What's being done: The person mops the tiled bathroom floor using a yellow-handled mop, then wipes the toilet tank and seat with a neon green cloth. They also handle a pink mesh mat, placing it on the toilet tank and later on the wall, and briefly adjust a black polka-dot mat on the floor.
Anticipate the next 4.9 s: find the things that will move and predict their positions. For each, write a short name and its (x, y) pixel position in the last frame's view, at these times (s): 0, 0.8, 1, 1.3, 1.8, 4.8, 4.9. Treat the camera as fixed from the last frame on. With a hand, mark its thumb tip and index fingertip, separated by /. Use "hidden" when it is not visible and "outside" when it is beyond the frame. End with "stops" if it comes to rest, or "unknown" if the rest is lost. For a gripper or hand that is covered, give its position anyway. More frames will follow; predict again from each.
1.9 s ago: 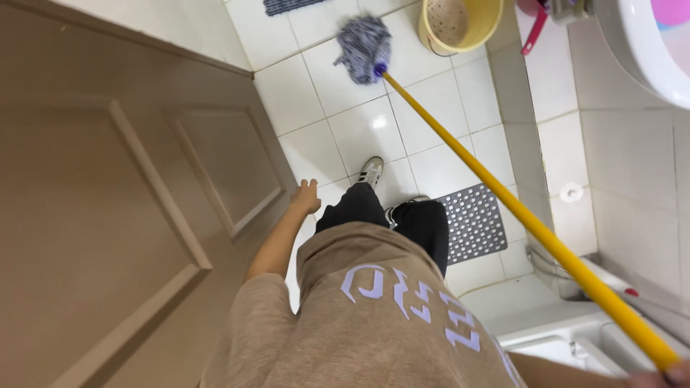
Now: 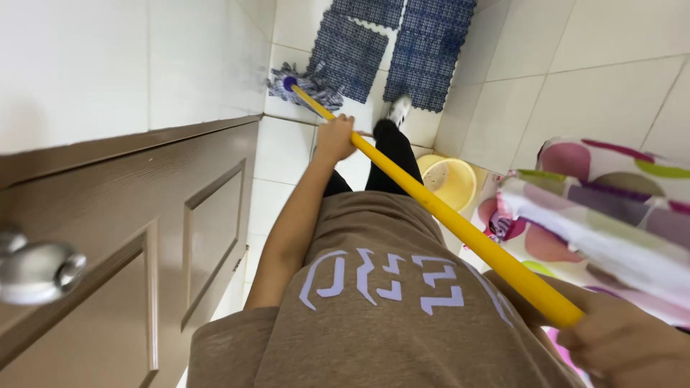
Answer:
yellow-handled string mop: (386, 165) (451, 50) (463, 40) (465, 42) (455, 20) (361, 134) (363, 151)
left hand: (363, 134)/(351, 129) (377, 69)/(370, 71) (380, 66)/(374, 66) (382, 68)/(374, 67) (383, 61)/(374, 59) (329, 187)/(333, 199) (333, 184)/(332, 195)
right hand: (651, 363)/(669, 347) outside outside outside outside outside outside

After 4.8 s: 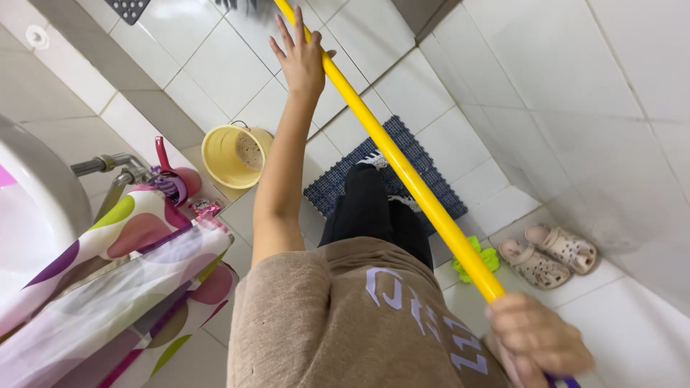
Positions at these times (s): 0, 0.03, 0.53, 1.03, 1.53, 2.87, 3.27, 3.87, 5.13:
yellow-handled string mop: (372, 127) (364, 119) (355, 125) (376, 123) (428, 131) (512, 215) (516, 228) (411, 234) (469, 241)
left hand: (330, 49)/(315, 42) (329, 55)/(319, 44) (370, 139)/(360, 123) (367, 93)/(360, 96) (420, 103)/(410, 101) (508, 208)/(501, 203) (514, 211)/(502, 213) (392, 216)/(387, 221) (459, 225)/(458, 222)
right hand: (511, 351)/(527, 363) (511, 326)/(521, 334) (513, 298)/(511, 306) (479, 264)/(485, 274) (539, 300)/(534, 316) unknown

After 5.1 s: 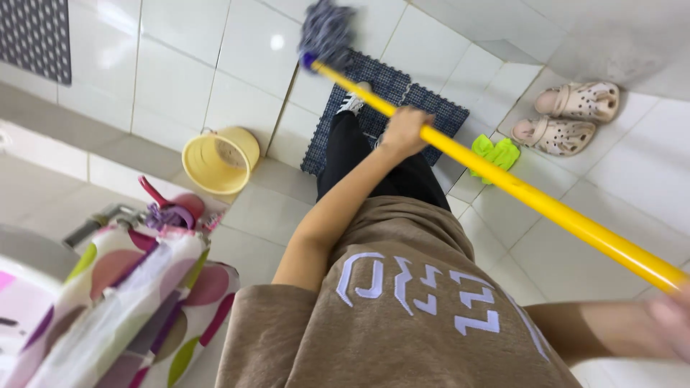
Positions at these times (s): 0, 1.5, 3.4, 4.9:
yellow-handled string mop: (440, 141) (429, 188) outside outside
left hand: (430, 129)/(428, 127) (442, 168)/(442, 165) outside (509, 152)/(501, 150)

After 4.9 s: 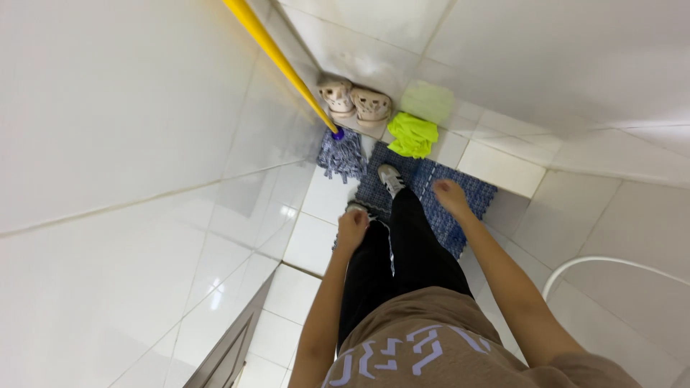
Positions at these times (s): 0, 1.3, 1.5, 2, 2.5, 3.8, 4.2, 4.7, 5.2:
neon green cloth: (412, 135) (411, 144) (412, 168) (332, 274) outside outside outside outside outside
left hand: (365, 213)/(365, 216) (381, 226)/(381, 227) (381, 222)/(381, 224) (327, 267)/(293, 262) outside outside outside outside outside
right hand: (434, 186)/(433, 185) (426, 138)/(429, 142) (413, 149)/(423, 155) (324, 294)/(320, 276) outside outside outside outside outside

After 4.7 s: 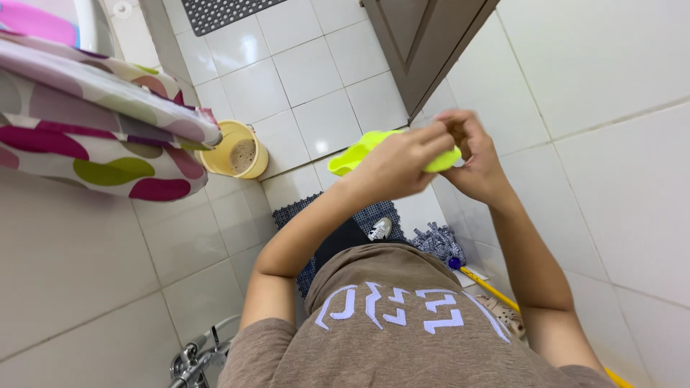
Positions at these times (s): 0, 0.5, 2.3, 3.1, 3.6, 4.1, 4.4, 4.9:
neon green cloth: (377, 151) (385, 202) outside outside outside outside outside (129, 21)
left hand: (436, 166)/(444, 147) (356, 190)/(347, 202) outside outside outside outside outside outside
right hand: (427, 165)/(435, 123) (379, 202)/(378, 198) outside outside outside unknown

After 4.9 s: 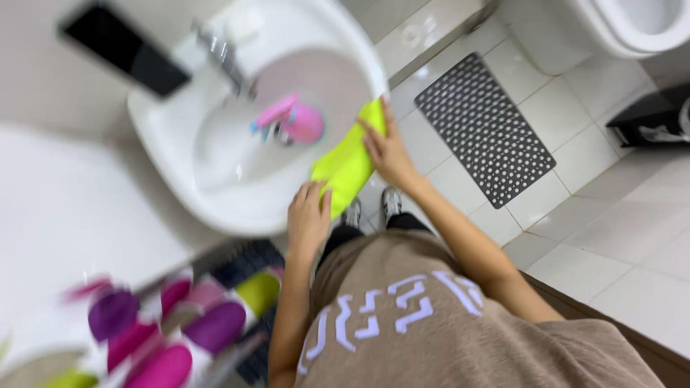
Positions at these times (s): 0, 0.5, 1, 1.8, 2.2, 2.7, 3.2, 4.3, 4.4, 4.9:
neon green cloth: (347, 164) (329, 164) (329, 164) hidden hidden hidden hidden hidden hidden hidden
left hand: (331, 191)/(325, 181) (441, 162)/(445, 135) (639, 144)/(653, 127) outside outside outside outside outside outside outside
right hand: (365, 138)/(359, 118) (483, 152)/(501, 132) (682, 156)/(682, 151) outside outside outside outside (687, 32)/(667, 46) (681, 20)/(674, 36) outside

